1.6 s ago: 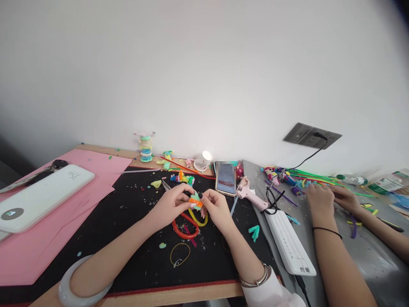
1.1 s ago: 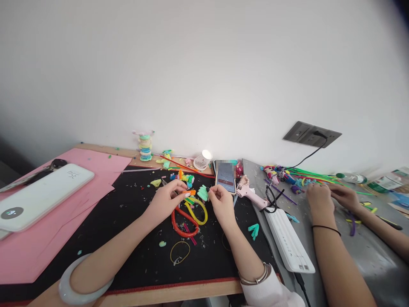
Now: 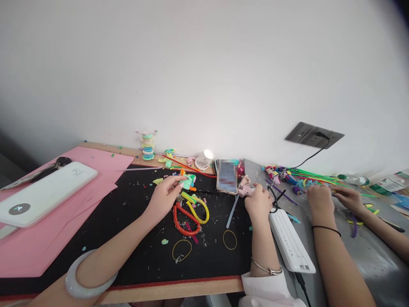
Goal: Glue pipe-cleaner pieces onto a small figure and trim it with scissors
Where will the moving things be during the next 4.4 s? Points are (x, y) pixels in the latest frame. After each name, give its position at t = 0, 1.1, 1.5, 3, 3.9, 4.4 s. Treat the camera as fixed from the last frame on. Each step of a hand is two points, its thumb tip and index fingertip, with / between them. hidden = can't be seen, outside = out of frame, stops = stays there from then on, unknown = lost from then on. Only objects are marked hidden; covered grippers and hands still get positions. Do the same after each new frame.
mint-green pipe-cleaner figure: (188, 182) (187, 182) (189, 182) (194, 192) (194, 192) (192, 187)
pink hot glue gun: (247, 188) (251, 174) (234, 184) (219, 192) stops
left hand: (185, 183)/(188, 180) (186, 185)/(185, 179) (187, 189)/(189, 181) (191, 196)/(193, 185) (192, 196)/(193, 186) (189, 192)/(190, 182)
right hand: (253, 197)/(256, 185) (247, 183)/(244, 185) (228, 191)/(225, 191) (214, 200)/(211, 200) (215, 198)/(212, 198) (214, 201)/(217, 206)

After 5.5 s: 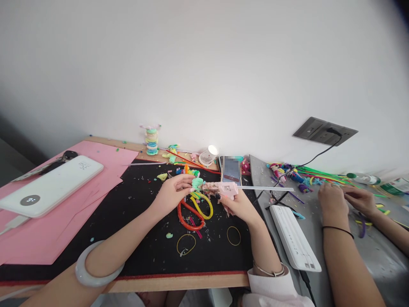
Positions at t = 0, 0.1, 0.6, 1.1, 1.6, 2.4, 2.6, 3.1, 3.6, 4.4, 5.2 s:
right hand: (220, 196)/(218, 199) (220, 195)/(217, 196) (221, 195)/(217, 194) (221, 195)/(218, 193) (221, 197)/(219, 196) (218, 195)/(212, 187) (216, 197)/(211, 189) (220, 194)/(215, 190) (218, 197)/(213, 192) (219, 196)/(214, 191) (221, 194)/(216, 188)

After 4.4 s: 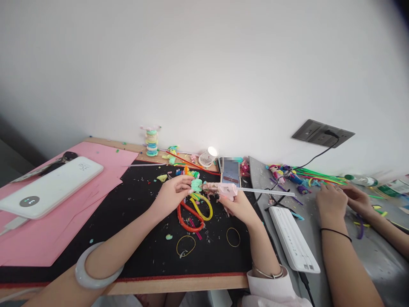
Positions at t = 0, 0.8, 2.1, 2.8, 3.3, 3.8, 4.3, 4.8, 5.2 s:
mint-green pipe-cleaner figure: (196, 185) (197, 186) (195, 183) (194, 181) (193, 179) (193, 178) (193, 175) (188, 172) (193, 176)
pink hot glue gun: (224, 189) (226, 188) (224, 190) (222, 191) (236, 182) (258, 179) (250, 184) (254, 188) (254, 188)
left hand: (194, 191)/(195, 180) (194, 191)/(195, 181) (193, 189)/(193, 179) (192, 187)/(191, 177) (191, 186)/(190, 176) (191, 184)/(190, 174) (190, 182)/(188, 172) (186, 178)/(183, 168) (190, 182)/(189, 171)
right hand: (218, 198)/(214, 192) (220, 195)/(215, 190) (218, 197)/(213, 192) (216, 197)/(209, 188) (231, 188)/(227, 180) (256, 185)/(258, 180) (261, 185)/(257, 177) (217, 188)/(212, 186) (200, 190)/(198, 187)

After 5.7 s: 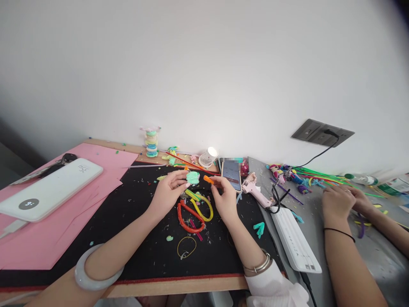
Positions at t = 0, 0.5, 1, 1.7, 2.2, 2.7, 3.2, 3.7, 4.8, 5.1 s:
mint-green pipe-cleaner figure: (193, 177) (199, 190) (200, 192) (199, 196) stops
short orange pipe-cleaner piece: (208, 179) (202, 184) (202, 186) (199, 190) (200, 190) (200, 190) (200, 192) stops
left hand: (191, 184)/(189, 173) (197, 194)/(195, 184) (197, 195)/(193, 181) (198, 191)/(198, 190) (196, 191)/(198, 188) (197, 190)/(198, 190) (197, 191)/(198, 193) stops
right hand: (214, 186)/(210, 180) (212, 189)/(206, 186) (211, 190)/(204, 186) (207, 193)/(204, 189) (204, 193)/(202, 191) (205, 191)/(204, 193) (205, 192)/(203, 193) (205, 192)/(205, 194) (206, 195)/(203, 194) (206, 194)/(202, 193)

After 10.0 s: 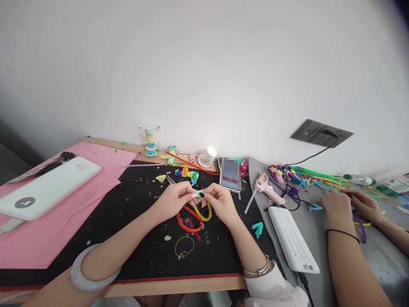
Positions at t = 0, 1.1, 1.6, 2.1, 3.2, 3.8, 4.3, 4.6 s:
mint-green pipe-cleaner figure: (199, 194) (197, 196) (197, 194) (197, 196) (197, 192) (195, 191) (192, 184) (193, 185)
left hand: (198, 195)/(195, 198) (196, 195)/(194, 200) (197, 193)/(197, 193) (197, 194)/(195, 197) (196, 191)/(196, 192) (196, 189)/(191, 194) (190, 182)/(185, 189) (191, 183)/(186, 189)
right hand: (201, 194)/(205, 196) (201, 196)/(203, 200) (204, 191)/(205, 197) (199, 193)/(204, 198) (201, 190)/(202, 190) (201, 191)/(201, 193) (211, 185)/(208, 185) (212, 184)/(209, 193)

